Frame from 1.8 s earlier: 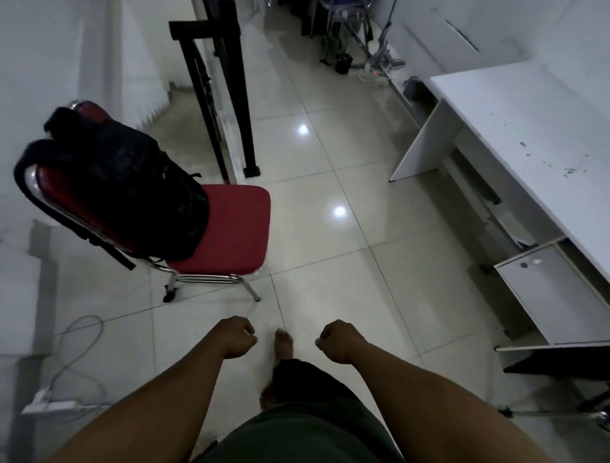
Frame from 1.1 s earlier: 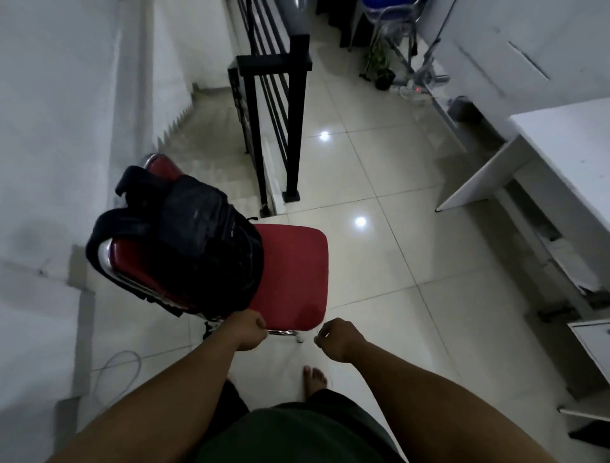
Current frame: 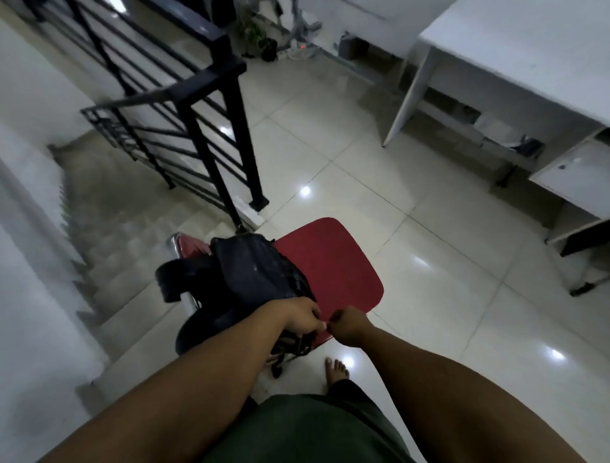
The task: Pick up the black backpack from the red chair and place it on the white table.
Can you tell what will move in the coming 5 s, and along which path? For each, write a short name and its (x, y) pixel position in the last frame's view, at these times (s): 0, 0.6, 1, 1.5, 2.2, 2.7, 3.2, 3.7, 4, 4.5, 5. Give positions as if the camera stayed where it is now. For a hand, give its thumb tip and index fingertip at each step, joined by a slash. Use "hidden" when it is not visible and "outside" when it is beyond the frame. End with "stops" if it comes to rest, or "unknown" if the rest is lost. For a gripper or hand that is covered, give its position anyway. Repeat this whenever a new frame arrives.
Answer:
black backpack: (246, 284) (259, 297) (263, 293) (265, 286) (279, 281) (287, 282) (289, 295) (340, 311) (378, 308) (480, 285) (550, 254)
left hand: (327, 325)/(321, 318) (262, 276)/(267, 279) (220, 257)/(212, 234) (220, 252)/(207, 248) (238, 247)/(255, 234) (245, 249)/(275, 231) (269, 251)/(286, 245) (369, 265)/(378, 261) (446, 260)/(443, 251) (586, 238)/(574, 239) outside
right hand: (329, 325)/(341, 332) (267, 335)/(267, 347) (237, 343)/(230, 353) (231, 317)/(238, 325) (274, 292)/(286, 290) (282, 288)/(287, 300) (296, 294)/(307, 309) (390, 308)/(394, 308) (434, 293)/(446, 278) (554, 274)/(566, 260) outside

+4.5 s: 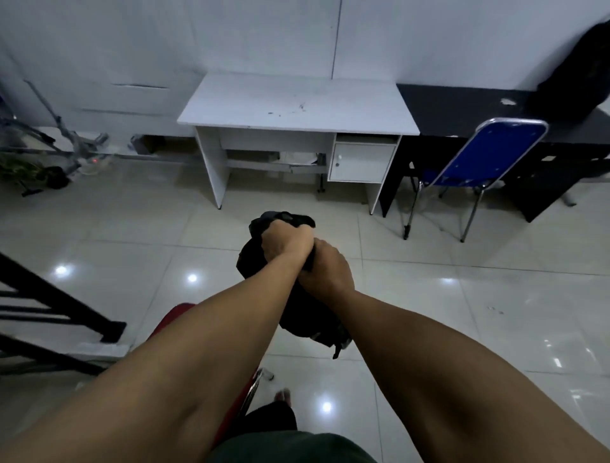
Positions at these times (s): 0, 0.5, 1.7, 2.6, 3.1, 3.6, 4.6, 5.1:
black backpack: (297, 291) (330, 238) (392, 122) (402, 73) (404, 53) (390, 52) (383, 60) (381, 65)
left hand: (298, 230)/(294, 234) (299, 172)/(299, 151) (394, 61)/(387, 61) (409, 3)/(401, 5) outside outside outside (385, 4)/(374, 2)
right hand: (296, 265)/(303, 250) (351, 190)/(345, 183) (429, 67)/(425, 58) (438, 5)/(433, 4) outside outside (399, 2)/(403, 2) (397, 7)/(402, 5)

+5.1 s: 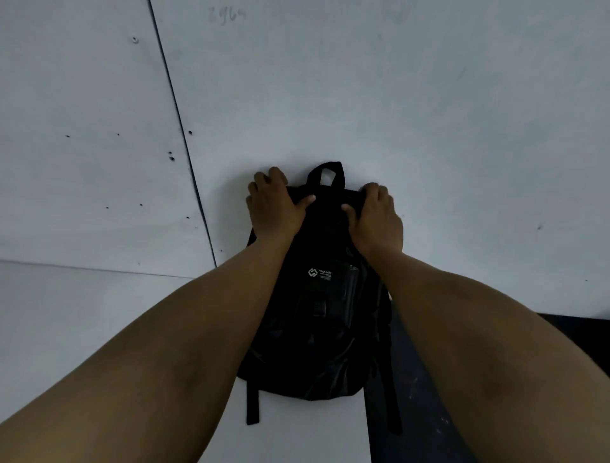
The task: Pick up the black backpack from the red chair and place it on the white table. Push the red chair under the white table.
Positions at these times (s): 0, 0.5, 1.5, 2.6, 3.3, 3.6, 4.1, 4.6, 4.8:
black backpack: (317, 291) (315, 293) (312, 250) stops
left hand: (313, 195)/(284, 186) (311, 199)/(282, 189) (263, 382)/(254, 372) outside outside outside unknown
right hand: (347, 203)/(364, 196) (345, 206)/(363, 197) (281, 369)/(290, 359) outside outside outside unknown

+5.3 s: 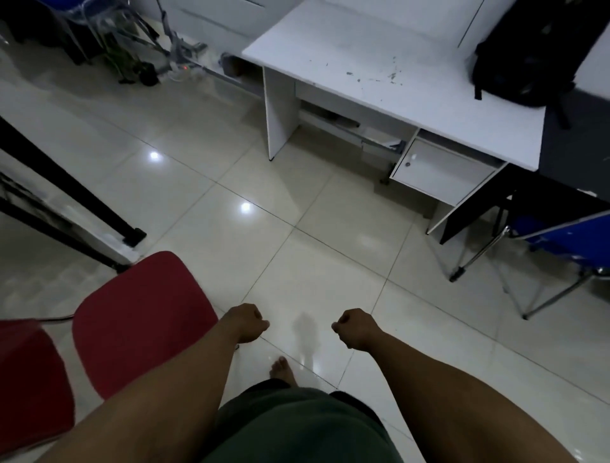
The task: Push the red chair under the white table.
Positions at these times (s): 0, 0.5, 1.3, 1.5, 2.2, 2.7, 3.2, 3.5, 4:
left hand: (269, 320)/(258, 317) (235, 396)/(227, 385) (58, 442)/(63, 422) (12, 444)/(21, 424) outside outside outside outside outside
right hand: (334, 325)/(339, 332) (306, 405)/(316, 410) (138, 454)/(149, 460) outside (21, 419)/(15, 436) outside outside outside outside

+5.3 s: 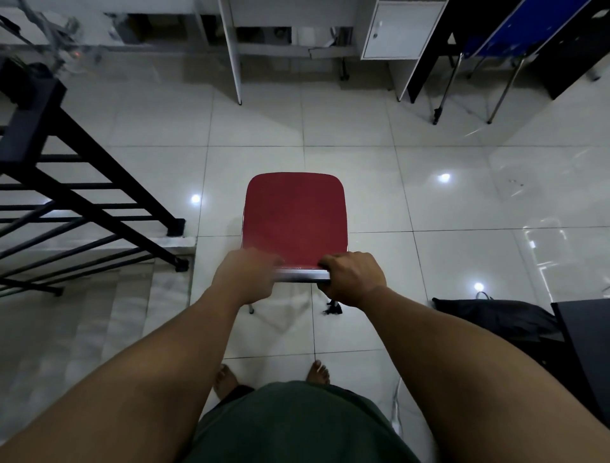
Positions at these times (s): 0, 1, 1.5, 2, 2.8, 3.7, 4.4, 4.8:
red chair: (295, 237) (293, 199) (295, 177) (300, 151) (310, 122) (306, 89) (301, 62) (300, 45)
left hand: (272, 274)/(282, 259) (264, 213)/(273, 200) (270, 179)/(280, 169) (281, 139)/(289, 132) (318, 99)/(320, 95) (298, 52)/(304, 49) (294, 16)/(299, 14) outside
right hand: (321, 277)/(325, 270) (309, 219)/(314, 212) (313, 182)/(318, 177) (321, 142)/(326, 138) (351, 96)/(354, 92) (333, 52)/(337, 54) (325, 14)/(328, 17) outside

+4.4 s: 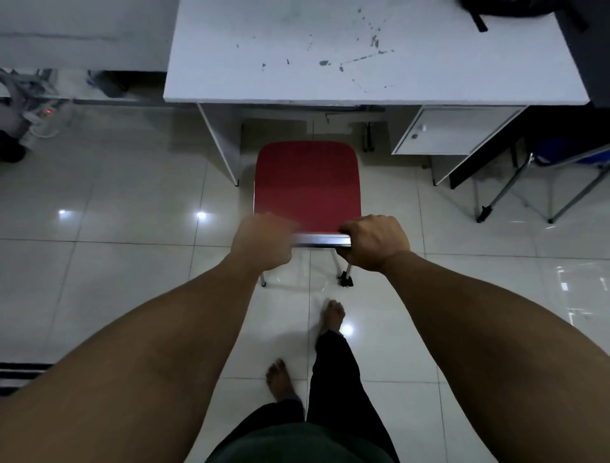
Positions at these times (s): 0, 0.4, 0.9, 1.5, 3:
red chair: (308, 203) (316, 151) (314, 116) (303, 93) (311, 95)
left hand: (287, 244)/(298, 230) (293, 187)/(302, 174) (292, 141)/(301, 128) (279, 104)/(288, 94) (287, 99)/(290, 86)
right hand: (339, 243)/(346, 238) (340, 185)/(347, 182) (336, 138)/(341, 135) (320, 105)/(324, 100) (332, 105)/(332, 95)

